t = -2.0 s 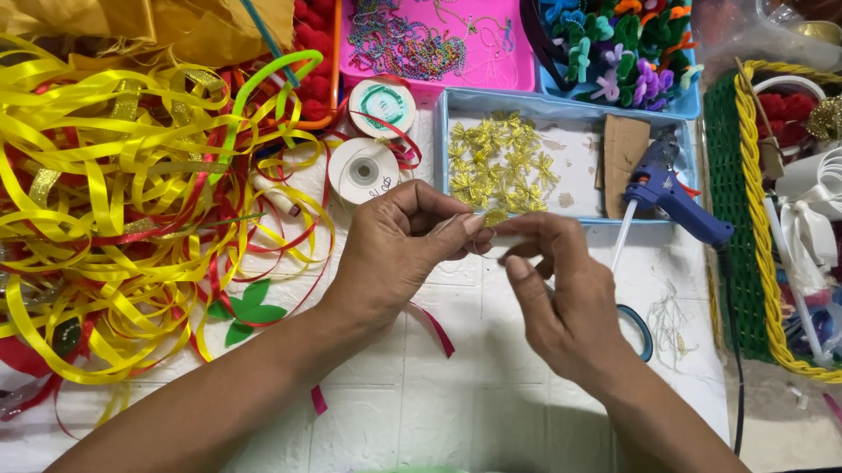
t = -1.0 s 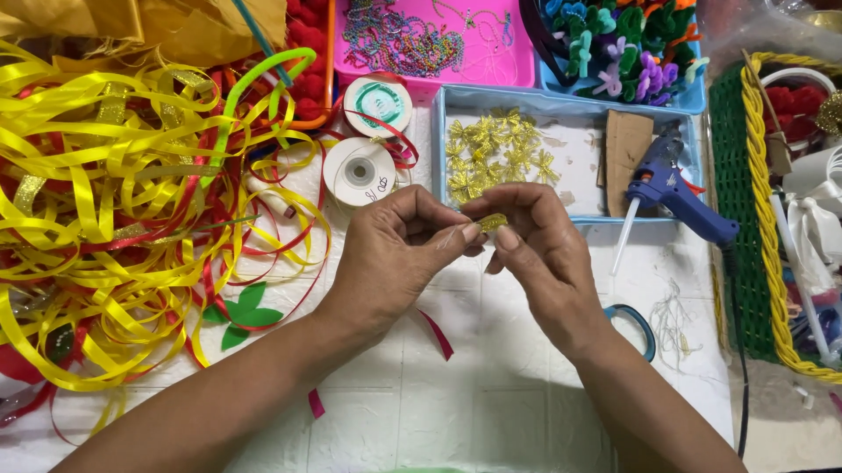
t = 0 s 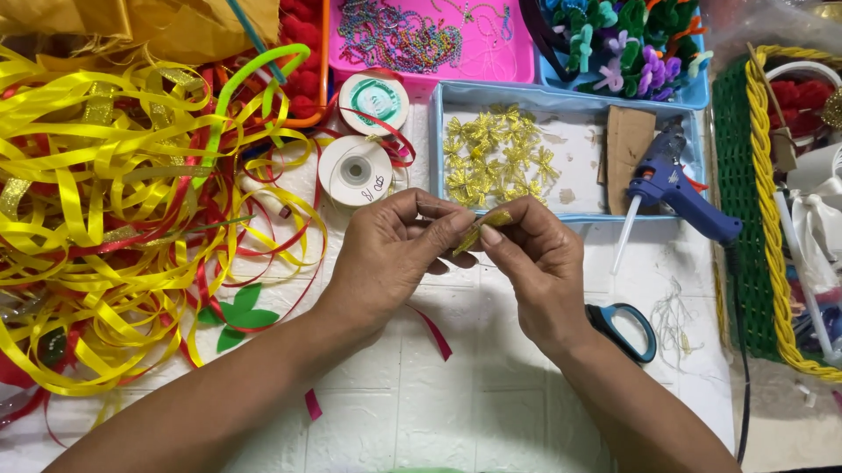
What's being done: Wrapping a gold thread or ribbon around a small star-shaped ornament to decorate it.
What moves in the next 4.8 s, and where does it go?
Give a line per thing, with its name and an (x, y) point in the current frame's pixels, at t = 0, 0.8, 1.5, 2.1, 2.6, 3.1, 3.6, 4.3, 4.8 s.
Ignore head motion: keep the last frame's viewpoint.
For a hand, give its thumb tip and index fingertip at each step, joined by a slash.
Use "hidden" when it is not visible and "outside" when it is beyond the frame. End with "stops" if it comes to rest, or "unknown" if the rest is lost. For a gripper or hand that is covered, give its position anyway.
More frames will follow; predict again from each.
small gold ribbon bow: (480, 227) (486, 226) (492, 226) (488, 230) (499, 223) (499, 225) (472, 221) stops
left hand: (468, 218)/(464, 219) (475, 231)/(479, 220) (479, 241)/(479, 230) (472, 229)/(484, 223) (430, 178)/(422, 161) (487, 234)/(491, 217) (464, 210)/(466, 203) stops
right hand: (484, 232)/(484, 234) (489, 230)/(488, 236) (493, 232)/(497, 242) (491, 235)/(481, 233) (503, 231)/(494, 229) (490, 237)/(483, 235) (481, 238)/(466, 235) stops

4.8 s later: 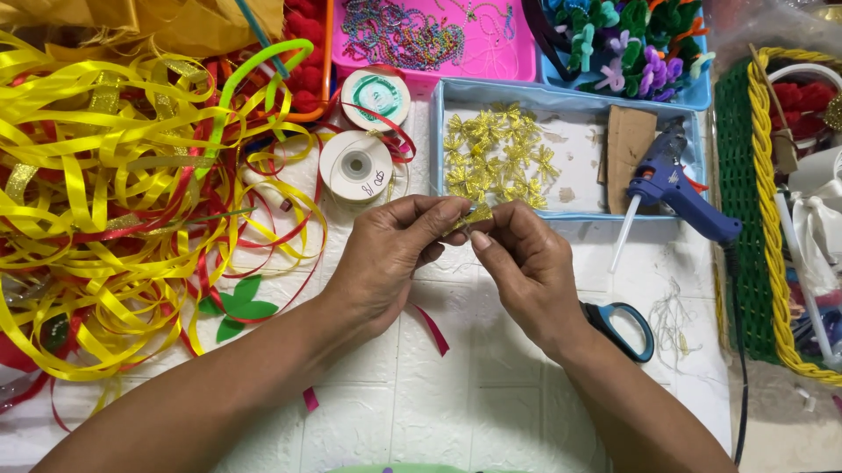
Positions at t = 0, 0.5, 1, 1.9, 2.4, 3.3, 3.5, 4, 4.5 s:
small gold ribbon bow: (472, 215) (473, 227) (472, 219) (484, 266) (467, 240) (491, 275) (481, 269) (474, 240) (479, 227)
thin gold thread: hidden hidden hidden (480, 254) (483, 256) (487, 261) (478, 254) (473, 236) (474, 240)
left hand: (460, 202)/(465, 203) (461, 202)/(466, 206) (460, 201)/(461, 202) (474, 250)/(486, 239) (454, 231)/(463, 226) (476, 257)/(479, 250) (464, 253)/(469, 254) (463, 227)/(469, 223) (466, 216)/(464, 210)
right hand: (474, 230)/(467, 228) (478, 237)/(465, 238) (467, 246)/(458, 251) (490, 240)/(485, 250) (479, 233)/(479, 241) (484, 246)/(486, 256) (489, 246)/(490, 257) (491, 229)/(486, 241) (474, 241)/(463, 246)

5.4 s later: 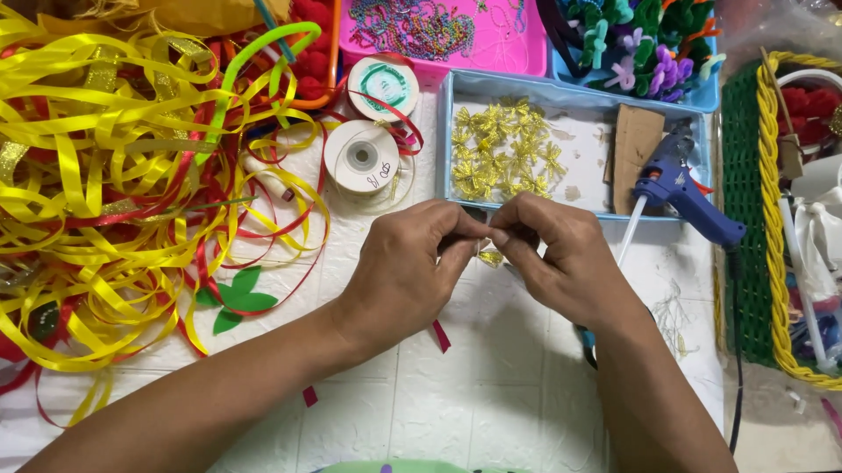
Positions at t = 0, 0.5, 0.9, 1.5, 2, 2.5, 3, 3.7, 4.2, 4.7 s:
small gold ribbon bow: (489, 258) (487, 235) (485, 218) (496, 256) (480, 225) (489, 221) (488, 274) (484, 334) (480, 298) (499, 304)
thin gold thread: (484, 244) (473, 241) (464, 239) (486, 239) (460, 218) (434, 198) (484, 235) (492, 271) (495, 255) (485, 259)
left hand: (479, 239)/(485, 232) (464, 220)/(473, 216) (472, 199)/(471, 191) (482, 234)/(490, 225) (472, 214)/(472, 207) (472, 196)/(471, 189) (483, 244)/(478, 217) (497, 299)/(502, 294) (484, 258)/(485, 244) (496, 277)/(490, 266)
right hand: (492, 226)/(493, 233) (492, 242)/(483, 239) (491, 249)/(468, 252) (506, 224)/(506, 232) (476, 247)/(471, 248) (493, 232)/(497, 248) (513, 239)/(517, 251) (509, 253)/(510, 261) (513, 257)/(502, 247) (521, 270)/(525, 281)

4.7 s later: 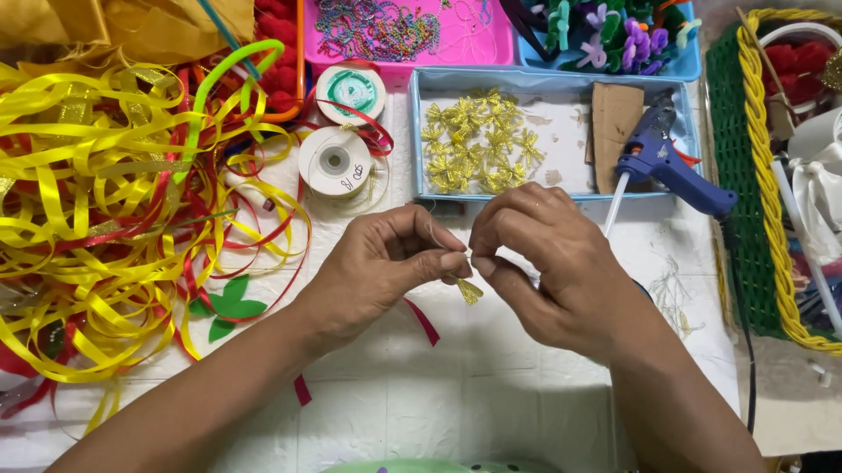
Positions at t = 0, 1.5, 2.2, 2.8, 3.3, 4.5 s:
small gold ribbon bow: (467, 289) (449, 266) (442, 267) (449, 277) (451, 275) (453, 269)
thin gold thread: (447, 246) (418, 231) (420, 233) (412, 237) (416, 239) (453, 243)
left hand: (461, 263)/(457, 253) (421, 252)/(415, 248) (426, 250)/(424, 245) (439, 256)/(427, 248) (440, 260)/(433, 248) (443, 252)/(428, 247)
right hand: (479, 253)/(485, 263) (463, 229)/(463, 229) (447, 241)/(458, 246) (455, 244)/(450, 249) (459, 240)/(454, 244) (495, 219)/(477, 225)

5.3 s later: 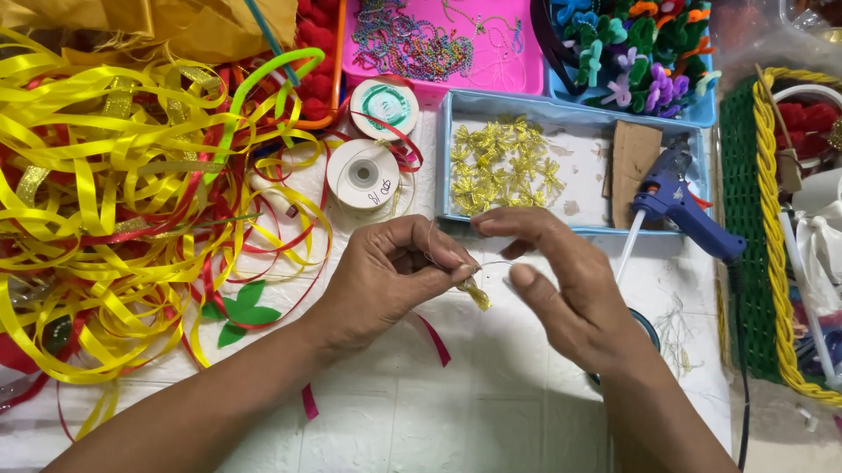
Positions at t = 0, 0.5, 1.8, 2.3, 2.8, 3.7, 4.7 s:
small gold ribbon bow: (476, 294) (483, 295) (481, 279) (483, 284) (486, 301) (467, 314) (458, 315)
thin gold thread: (489, 264) (475, 267) (479, 267) (478, 270) (476, 273) (473, 296) (466, 294)
left hand: (467, 273)/(449, 271) (468, 273)/(454, 268) (452, 255)/(445, 249) (462, 263)/(454, 255) (472, 289)/(464, 280) (460, 284)/(445, 263) (460, 298)/(462, 275)
right hand: (516, 267)/(483, 230) (502, 261)/(495, 271) (503, 263)/(498, 269) (500, 258)/(494, 261) (496, 263)/(489, 269) (486, 276)/(485, 287) (481, 276)/(479, 290)

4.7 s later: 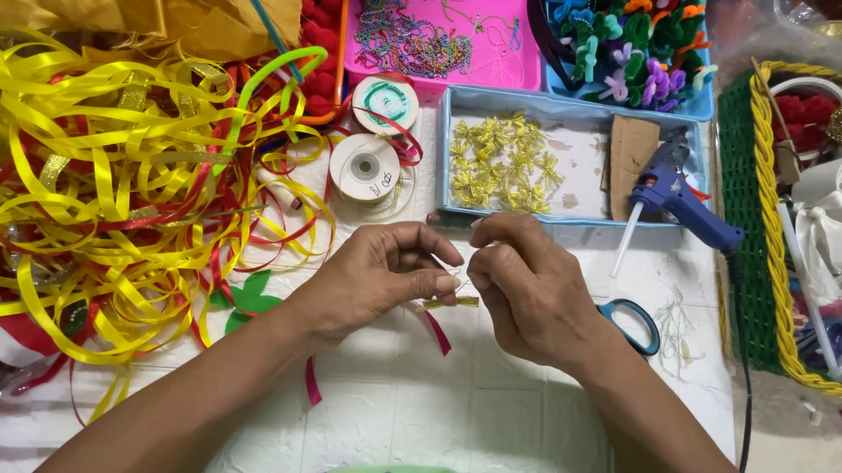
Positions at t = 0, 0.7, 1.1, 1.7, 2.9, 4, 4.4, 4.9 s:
small gold ribbon bow: (455, 302) (457, 306) (452, 299) (434, 295) (440, 278) (451, 268) (449, 283) (450, 274)
thin gold thread: (463, 281) (454, 287) (445, 271) (439, 259) (445, 264) hidden hidden (457, 269)
left hand: (457, 285)/(459, 264) (454, 280)/(457, 273) (439, 258)/(446, 249) (435, 253)/(439, 247) (434, 260)/(435, 254) (428, 271)/(467, 244) (447, 263)/(467, 239) (449, 264)/(448, 261)
right hand: (476, 262)/(475, 276) (465, 265)/(444, 224) (457, 278)/(447, 261) (459, 261)/(441, 261) (469, 258)/(464, 271) (468, 268)/(461, 263) (474, 258)/(482, 270) (466, 265)/(468, 273)

